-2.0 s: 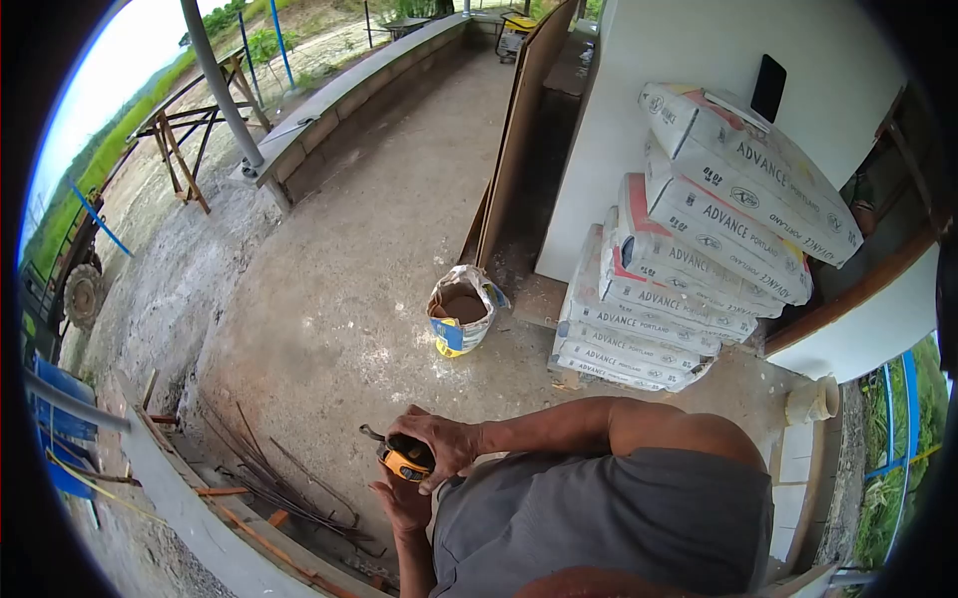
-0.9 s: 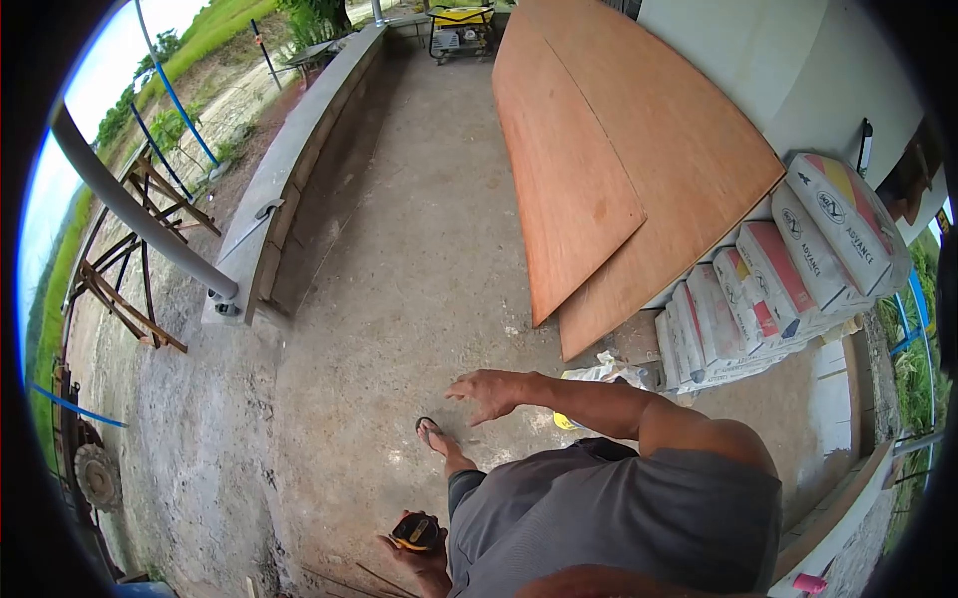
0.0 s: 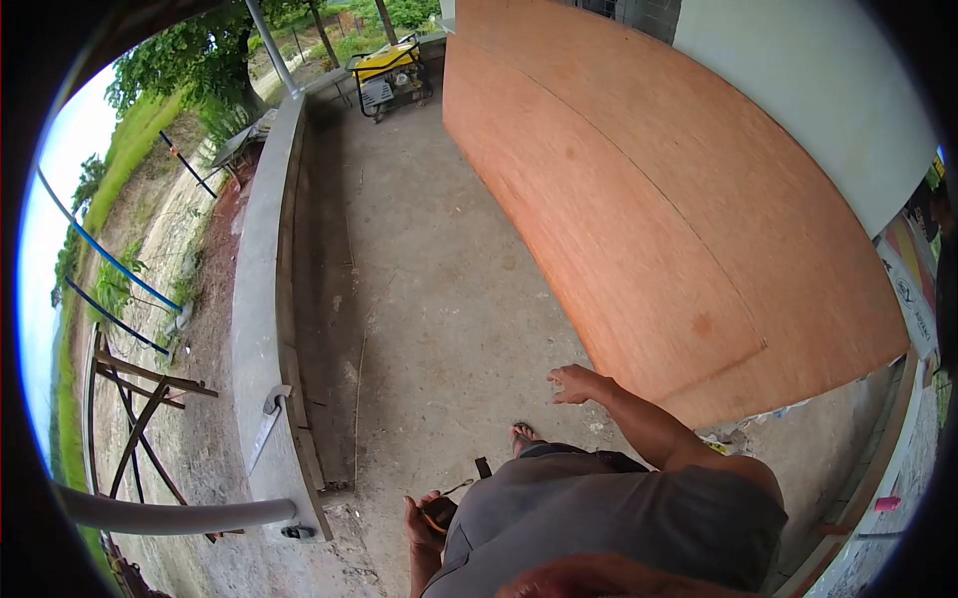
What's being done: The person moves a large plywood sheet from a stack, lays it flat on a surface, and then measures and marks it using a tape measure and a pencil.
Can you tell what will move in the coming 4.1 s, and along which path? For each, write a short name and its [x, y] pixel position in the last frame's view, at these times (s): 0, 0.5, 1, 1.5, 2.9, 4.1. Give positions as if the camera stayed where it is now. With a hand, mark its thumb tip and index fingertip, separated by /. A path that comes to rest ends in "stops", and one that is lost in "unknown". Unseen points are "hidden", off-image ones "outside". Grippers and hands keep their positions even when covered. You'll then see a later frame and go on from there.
orange and black tape measure: [439, 514] [370, 349] [308, 270] [280, 311] [263, 353] [263, 353]
left hand: [402, 497]/[434, 496] [353, 334]/[366, 328] [306, 256]/[305, 262] [277, 299]/[269, 309] [319, 274]/[331, 285] [511, 96]/[523, 86]
right hand: [555, 402]/[551, 379] [505, 302]/[512, 288] [449, 247]/[460, 245] [413, 185]/[416, 186] [258, 243]/[257, 246] [335, 246]/[335, 260]

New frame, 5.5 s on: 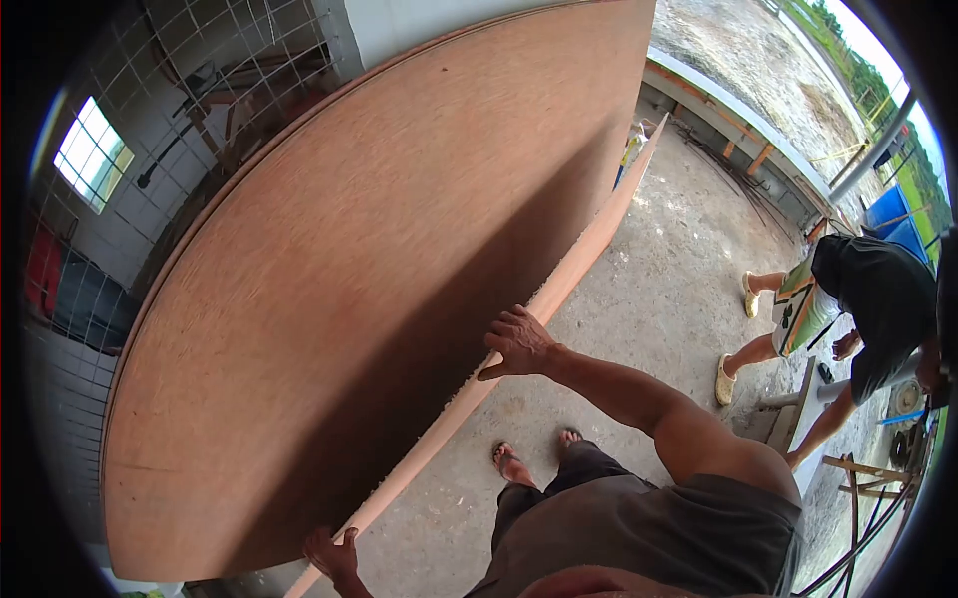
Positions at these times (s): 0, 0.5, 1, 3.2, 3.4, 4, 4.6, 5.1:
narrow plywood offcut with rough edge: [467, 398] [429, 479] outside hidden hidden hidden hidden hidden
left hand: [354, 531]/[328, 532] [359, 559]/[343, 568] outside unknown
right hand: [485, 377]/[499, 345] [504, 400]/[525, 374] [646, 487]/[709, 400] unknown

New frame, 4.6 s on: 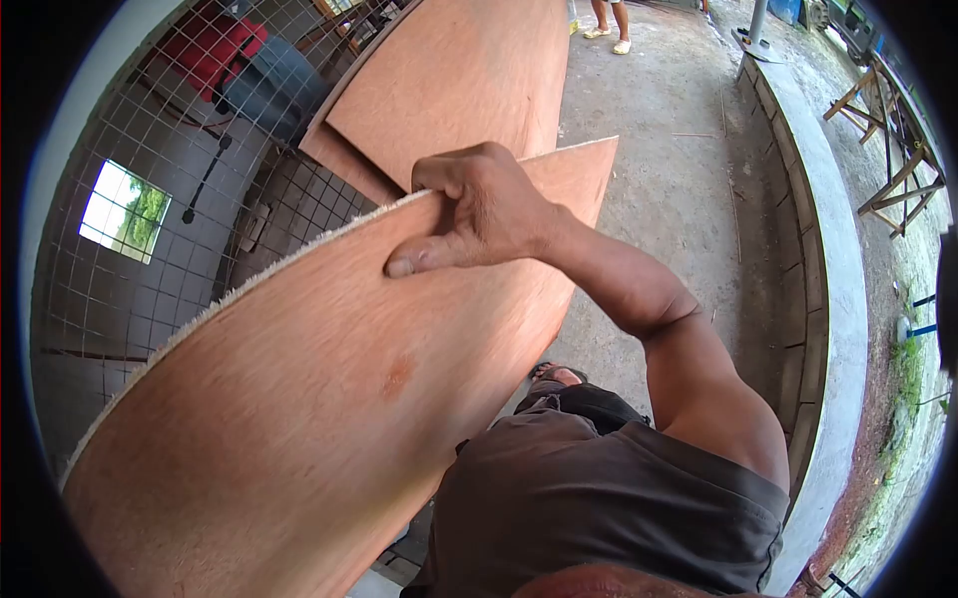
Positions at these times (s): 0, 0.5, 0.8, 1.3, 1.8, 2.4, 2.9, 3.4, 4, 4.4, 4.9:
narrow plywood offcut with rough edge: [307, 411] [302, 481] [309, 513] [310, 553] [306, 561] [305, 561] [318, 572] [319, 584] [307, 575] [262, 492] [281, 374]
right hand: [403, 283]/[456, 212] [368, 379]/[406, 318] [349, 426]/[380, 369] [346, 480]/[363, 430] [334, 477]/[352, 436] [333, 475]/[355, 432] [330, 514]/[349, 472] [319, 544]/[331, 503] [302, 534]/[309, 497] [264, 382]/[284, 333] [107, 350]/[118, 284]

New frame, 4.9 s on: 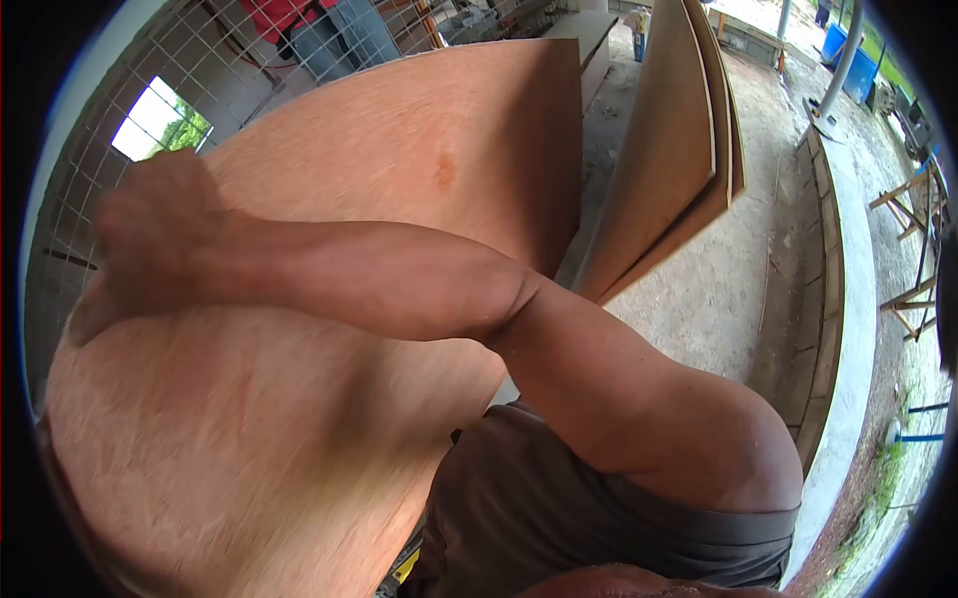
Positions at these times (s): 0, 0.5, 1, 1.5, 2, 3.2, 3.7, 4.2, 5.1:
narrow plywood offcut with rough edge: [299, 374] [327, 355] [292, 421] [389, 394] [457, 292] [551, 351] stops
large plywood sheet with red sticker: [730, 157] hidden hidden hidden hidden [667, 80] [648, 73] [634, 63] [644, 62]
large plywood sheet with white smudge: [659, 149] [659, 149] [659, 149] [659, 149] [659, 149] [584, 67] [500, 59] [516, 118] [516, 118]
left hand: [60, 404]/[49, 397] [221, 210]/[202, 211] [331, 199]/[317, 217] [423, 254]/[411, 269] [411, 304]/[399, 311] [622, 154]/[592, 105] [431, 115]/[402, 99] [413, 195]/[384, 190] [512, 413]/[505, 413]
right hand: [104, 342]/[124, 255] [381, 14]/[392, 9] [417, 55]/[440, 71] [477, 167]/[480, 162] [419, 235]/[429, 226] [619, 180]/[631, 90] [578, 146]/[588, 77] [568, 144]/[581, 78] [595, 158]/[622, 99]

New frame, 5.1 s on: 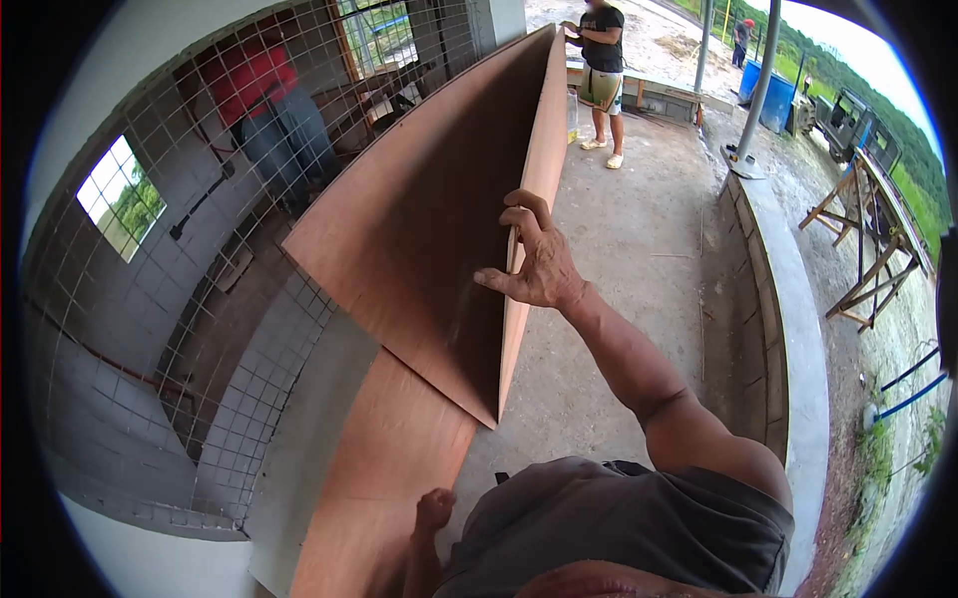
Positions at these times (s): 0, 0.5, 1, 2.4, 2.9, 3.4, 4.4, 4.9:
large plywood sheet with red sticker: [543, 164] [571, 192] [631, 256] [724, 259] [711, 258] [752, 249] [784, 269] [779, 269]
left hand: [456, 496]/[450, 497] [622, 545]/[651, 514] [499, 435]/[493, 420] [593, 419]/[592, 440] [608, 404]/[615, 416] [648, 379]/[652, 383] [708, 380]/[708, 382] [700, 380]/[699, 383]
right hand: [486, 273]/[506, 219] [544, 274]/[568, 229] [666, 310]/[677, 285] [742, 376]/[745, 362] [752, 373]/[748, 368] [806, 336]/[800, 339] [841, 358]/[837, 361] [835, 361]/[830, 365]

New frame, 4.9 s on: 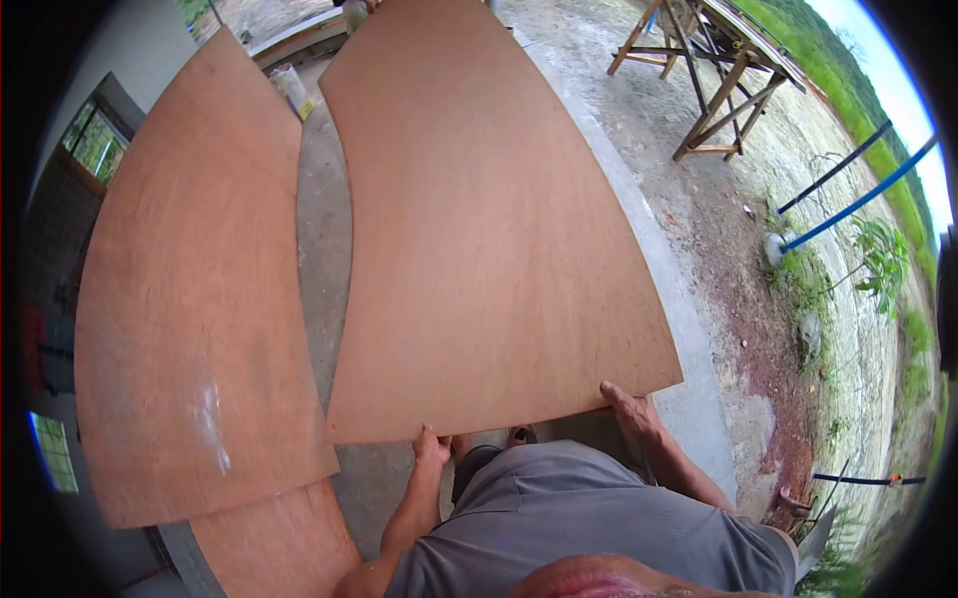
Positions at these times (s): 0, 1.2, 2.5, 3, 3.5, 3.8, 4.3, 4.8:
large plywood sheet with red sticker: [479, 224] [559, 272] [650, 374] [625, 373] [607, 387] [604, 386] [589, 451] [570, 481]
left hand: [423, 421]/[429, 419] [455, 455]/[467, 456] [581, 552]/[591, 542] [609, 543]/[621, 542] [545, 575]/[551, 563] [564, 569]/[575, 564] [517, 571]/[509, 570] [485, 581]/[471, 583]
right hand: [608, 386]/[611, 372] [665, 441]/[660, 422] [732, 500]/[731, 494] [669, 507]/[659, 505] [672, 518]/[667, 521] [645, 540]/[638, 542] [629, 544]/[625, 543] [625, 542]/[620, 547]

